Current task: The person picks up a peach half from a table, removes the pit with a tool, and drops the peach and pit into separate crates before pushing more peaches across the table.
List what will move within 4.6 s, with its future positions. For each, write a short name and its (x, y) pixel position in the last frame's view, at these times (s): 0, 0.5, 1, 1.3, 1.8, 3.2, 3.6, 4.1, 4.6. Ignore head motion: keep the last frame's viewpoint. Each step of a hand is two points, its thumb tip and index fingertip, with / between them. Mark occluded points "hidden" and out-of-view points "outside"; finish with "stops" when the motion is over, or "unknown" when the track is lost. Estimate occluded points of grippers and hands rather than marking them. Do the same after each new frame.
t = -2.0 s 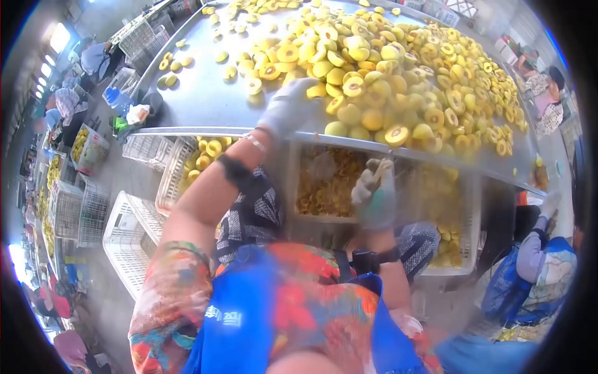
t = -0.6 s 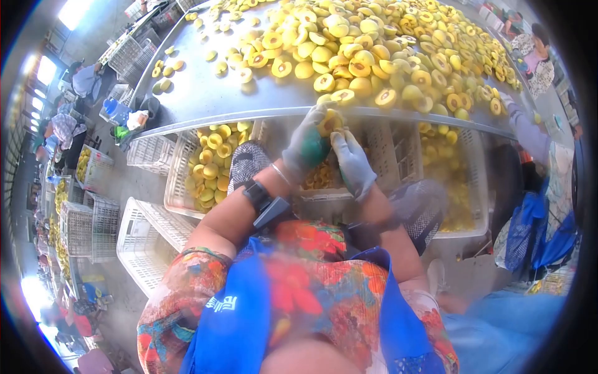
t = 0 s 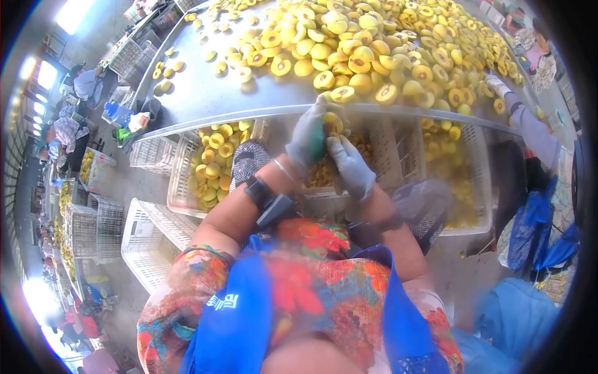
pitting tool: (335, 138) (330, 147) (348, 135) (349, 129) (348, 129) (330, 132) stops
yellow peach half: (332, 122) (332, 132) (258, 121) hidden hidden hidden hidden hidden hidden
yellow peach half: (342, 93) (342, 93) (342, 93) (342, 93) (338, 73) (328, 118) (330, 120) stops
left hand: (322, 97)/(341, 111) (328, 102)/(343, 130) (249, 96)/(264, 109) (280, 89)/(271, 81) (339, 80)/(326, 71) (315, 100)/(330, 103) (318, 103)/(332, 105) stops
right hand: (331, 141)/(321, 143) (336, 150)/(323, 161) (358, 130)/(341, 136) (358, 125)/(342, 130) (358, 127)/(338, 134) (334, 131)/(319, 139) (331, 136)/(316, 138) (332, 135)/(318, 136) (332, 135)/(315, 141)

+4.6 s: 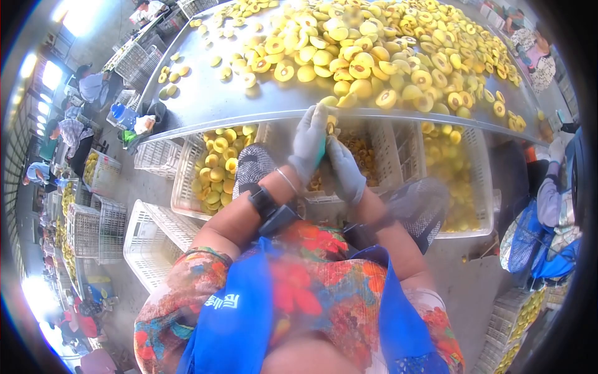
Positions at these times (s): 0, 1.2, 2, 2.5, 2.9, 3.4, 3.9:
pitting tool: (332, 137) hidden hidden hidden hidden (316, 151) hidden
yellow peach half: (331, 123) (338, 125) (316, 134) (311, 143) (309, 138) (286, 134) hidden
left hand: (321, 105)/(333, 111) (320, 111)/(331, 119) (304, 99)/(321, 126) (306, 109)/(318, 139) (309, 103)/(323, 125) (279, 103)/(306, 108) (209, 140)/(205, 129)
right hand: (332, 137)/(316, 144) (324, 144)/(312, 140) (310, 150)/(298, 147) (311, 154)/(309, 179) (318, 152)/(328, 172) (334, 143)/(318, 165) (352, 148)/(346, 160)

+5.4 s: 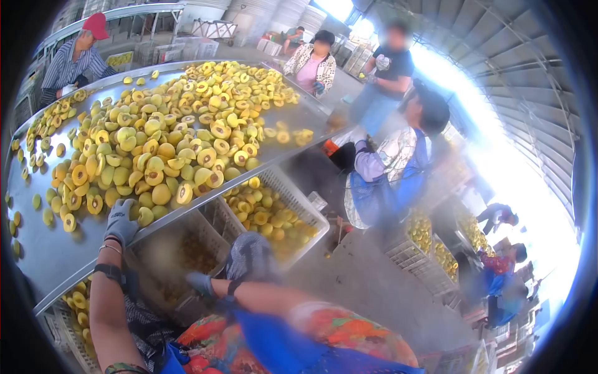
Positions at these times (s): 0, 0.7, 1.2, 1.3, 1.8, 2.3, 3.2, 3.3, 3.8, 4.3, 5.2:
pitting tool: hidden hidden hidden hidden (154, 257) (163, 266) hidden hidden hidden hidden (155, 282)
yellow peach half: (134, 212) (132, 211) (129, 211) (126, 209) (127, 239) (145, 248) (149, 261) (150, 263) (144, 254) (154, 273) (137, 267)
left hand: (135, 222)/(133, 203) (134, 223)/(130, 204) (132, 221)/(125, 203) (135, 211)/(126, 196) (116, 234)/(125, 221) (130, 247)/(136, 229) (128, 249)/(150, 247) (130, 248)/(153, 252) (128, 251)/(138, 242) (135, 250)/(161, 264) (114, 252)/(134, 253)
right hand: (176, 269)/(180, 282) (178, 268)/(187, 285) (178, 270)/(187, 287) (177, 270)/(184, 282) (153, 253)/(154, 260) (161, 255)/(159, 261) (157, 272)/(156, 267) (158, 275)/(158, 268) (152, 269)/(149, 276) (158, 279)/(159, 292) (158, 271)/(164, 290)

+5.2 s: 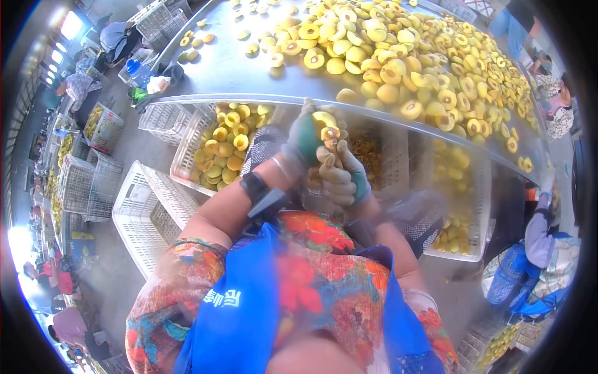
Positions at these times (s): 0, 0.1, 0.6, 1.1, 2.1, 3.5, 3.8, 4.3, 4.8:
pitting tool: (332, 146) (340, 141) (360, 134) (368, 134) hidden hidden hidden hidden hidden
yellow peach half: (349, 97) (349, 97) (349, 97) (355, 83) (339, 117) hidden hidden hidden hidden
left hand: (311, 97)/(333, 111) (304, 96)/(327, 108) (324, 92)/(315, 76) (360, 85)/(356, 80) (334, 106)/(346, 100) (289, 70)/(291, 74) (285, 67)/(291, 73) (284, 70)/(286, 74) (284, 67)/(285, 63)
right hand: (343, 142)/(333, 159) (352, 135)/(342, 152) (366, 130)/(353, 133) (376, 131)/(358, 133) (339, 139)/(334, 128) (526, 176)/(517, 175) (525, 165)/(515, 166) (538, 174)/(523, 176) (533, 191)/(518, 192)

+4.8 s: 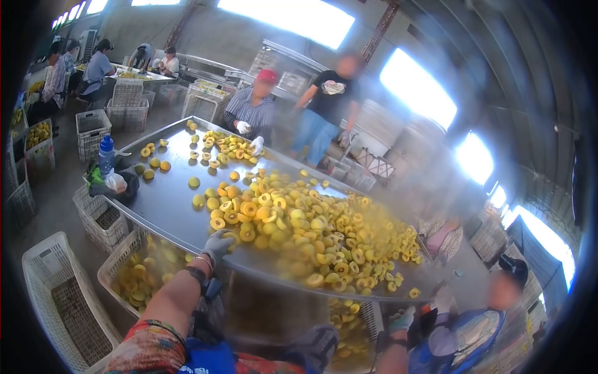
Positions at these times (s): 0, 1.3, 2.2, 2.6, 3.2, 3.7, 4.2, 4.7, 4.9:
yellow peach half: (229, 238) (238, 248) (229, 240) (227, 242) (254, 249) (264, 255) (266, 260) (268, 268) (271, 271)
left hand: (234, 238)/(232, 233) (241, 251)/(234, 242) (223, 229)/(231, 229) (218, 233)/(227, 234) (243, 238)/(253, 235) (258, 247)/(268, 244) (257, 246)/(271, 249) (261, 245)/(273, 260) (262, 249)/(274, 263)
right hand: (416, 306)/(403, 311) (302, 261)/(316, 259) (287, 250)/(295, 249) (285, 267)/(292, 259) (274, 271)/(269, 274) (268, 269)/(264, 270) (264, 271)/(262, 267) (262, 284)/(255, 278) (261, 297)/(259, 283)

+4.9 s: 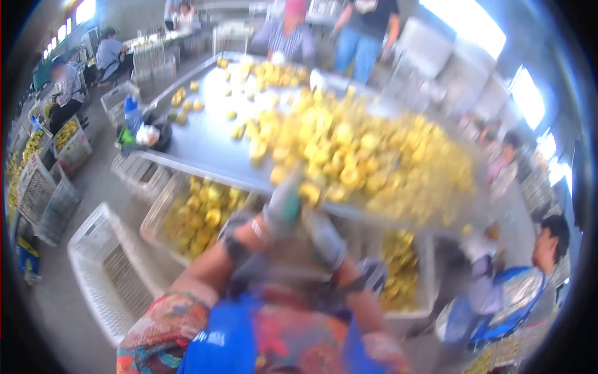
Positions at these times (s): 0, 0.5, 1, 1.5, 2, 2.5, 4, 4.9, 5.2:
pitting tool: hidden hidden hidden hidden hidden hidden (316, 222) (303, 222) (303, 223)
yellow peach half: (309, 194) (315, 215) (320, 218) hidden hidden hidden hidden hidden hidden
left hand: (297, 167)/(313, 184) (316, 197)/(319, 213) (315, 192)/(328, 212) (232, 183)/(226, 184) (294, 154)/(286, 144) (268, 156)/(266, 148) (303, 199)/(317, 188) (298, 195)/(303, 191) (293, 190)/(308, 193)
right hand: (301, 226)/(299, 209) (307, 226)/(293, 227) (326, 231)/(321, 245) (327, 230)/(318, 234) (312, 234)/(303, 239) (306, 237)/(298, 244) (319, 218)/(312, 222) (304, 220)/(301, 216) (304, 221)/(301, 217)

